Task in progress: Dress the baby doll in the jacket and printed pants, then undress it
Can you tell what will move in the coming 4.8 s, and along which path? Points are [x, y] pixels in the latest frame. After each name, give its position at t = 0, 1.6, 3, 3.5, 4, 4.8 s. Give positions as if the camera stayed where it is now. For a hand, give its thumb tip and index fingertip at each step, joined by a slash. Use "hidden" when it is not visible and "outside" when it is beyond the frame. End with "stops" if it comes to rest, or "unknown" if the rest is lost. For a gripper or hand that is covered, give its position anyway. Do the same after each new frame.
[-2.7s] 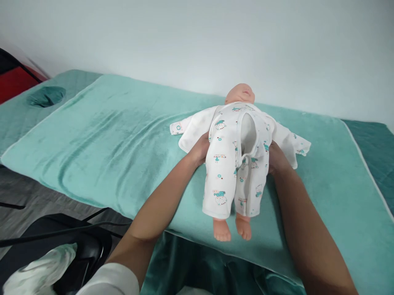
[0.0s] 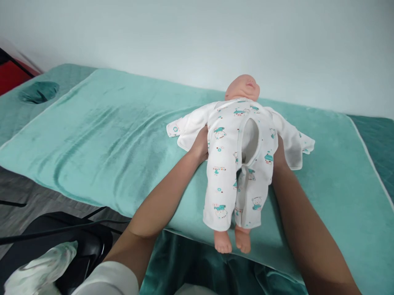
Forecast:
baby doll: [241, 138] [238, 138] [236, 147] [237, 144] [238, 142] [235, 145]
white printed baby jacket: [200, 121] [200, 122] [200, 122] [200, 122] [202, 123] [201, 129]
white printed baby pants: [240, 162] [235, 156] [232, 167] [234, 164] [235, 164] [232, 181]
left hand: [221, 126]/[224, 128] [208, 121]/[214, 119] [195, 182]/[200, 177] [216, 162]/[221, 156] [215, 160]/[214, 156] [189, 145]/[189, 141]

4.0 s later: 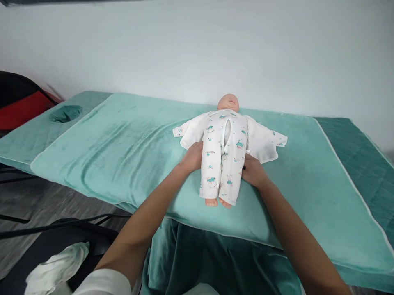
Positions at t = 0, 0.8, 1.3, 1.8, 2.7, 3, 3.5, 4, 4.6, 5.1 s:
white printed baby jacket: [198, 129] [198, 133] [200, 135] [221, 132] [223, 139] [224, 139] [223, 142] stops
white printed baby pants: [224, 156] [220, 164] stops
left hand: [210, 156]/[209, 154] [189, 146]/[189, 143] [185, 142]/[183, 145] [190, 127]/[192, 136] [223, 111]/[224, 114] [227, 103]/[227, 106] [227, 109]/[226, 111] [227, 110]/[226, 109] [222, 114]/[229, 111] [222, 113]/[228, 115]
right hand: [236, 166]/[229, 165] [265, 153]/[267, 150] [237, 144]/[240, 142] [240, 115]/[240, 117] [230, 111]/[229, 115] [231, 107]/[231, 108] [229, 111]/[228, 110] [226, 114]/[226, 112] [228, 114]/[228, 115] [228, 111]/[227, 120]

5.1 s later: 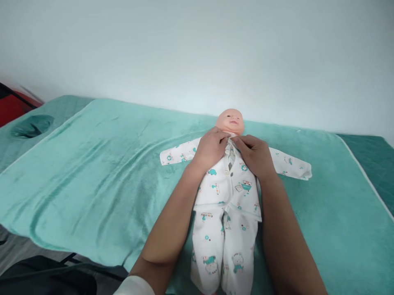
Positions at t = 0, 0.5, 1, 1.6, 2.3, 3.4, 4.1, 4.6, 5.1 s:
white printed baby jacket: [229, 176] [229, 175] [227, 172] [227, 176] [227, 177] [227, 167] stops
left hand: [226, 138]/[235, 140] [228, 153]/[226, 158] [227, 158]/[229, 158] [232, 156]/[232, 159] [232, 158]/[230, 158] [226, 182]/[227, 182] [230, 182]/[226, 182] [226, 182]/[226, 183] [224, 185]/[226, 183]
right hand: [236, 139]/[234, 149] [231, 169]/[238, 155] [234, 158]/[235, 161] [237, 160]/[236, 156] [229, 167]/[232, 158] [233, 186]/[243, 196] [231, 177]/[235, 194] [233, 173]/[234, 185] [235, 172]/[234, 184]

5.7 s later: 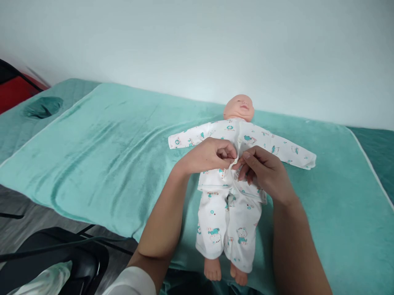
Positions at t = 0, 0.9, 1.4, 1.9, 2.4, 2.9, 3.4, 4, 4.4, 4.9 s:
white printed baby jacket: [238, 147] [237, 147] [236, 154] [232, 157] [235, 150] [235, 152] [238, 160] stops
white printed baby pants: [228, 225] [228, 225] [228, 225] [228, 225] [228, 225] [228, 225] [228, 225] [229, 211] [229, 213] [229, 208]
left hand: [229, 165]/[234, 162] [231, 169]/[237, 164] [227, 144]/[230, 145] [189, 148]/[194, 136] [171, 146]/[172, 130] [169, 145]/[168, 131] [189, 213]/[197, 200] [199, 256]/[202, 259] [189, 260]/[192, 259] [185, 239]/[188, 237]
right hand: [243, 153]/[241, 165] [238, 157]/[242, 162] [257, 147]/[255, 141] [245, 177]/[235, 164] [286, 183]/[286, 169] [289, 174]/[299, 160] [254, 252]/[252, 242] [227, 263]/[223, 260] [242, 290]/[250, 273] outside

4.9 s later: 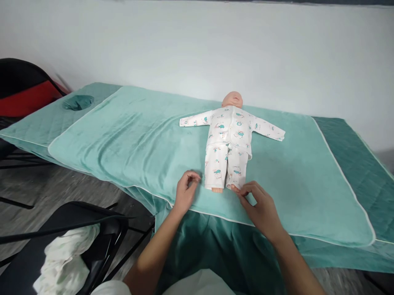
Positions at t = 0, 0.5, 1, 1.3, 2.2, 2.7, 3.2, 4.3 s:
crumpled white garment: [65, 259] [65, 259] [65, 259] [65, 259] [65, 259] [65, 259] [65, 259] [76, 252]
left hand: [197, 177]/[199, 178] [198, 179]/[201, 180] [198, 179]/[200, 181] [195, 169]/[195, 168] [217, 125]/[217, 123] [209, 140]/[210, 137] [200, 134]/[197, 127] [81, 248]/[56, 252]
right hand: [240, 193]/[243, 197] [231, 190]/[229, 183] [230, 189]/[225, 187] [241, 181]/[240, 178] [247, 128]/[245, 127] [249, 147]/[253, 142] [286, 139]/[277, 134] [276, 161]/[277, 154]

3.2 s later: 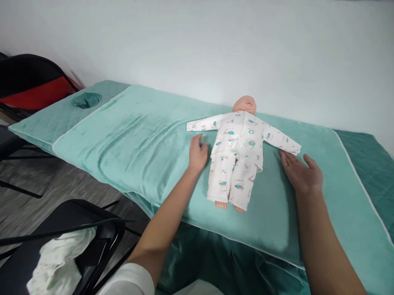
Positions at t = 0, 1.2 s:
left hand: [205, 143]/[203, 134] [74, 254]/[49, 255]
right hand: [303, 157]/[293, 149] [291, 184]/[294, 177]

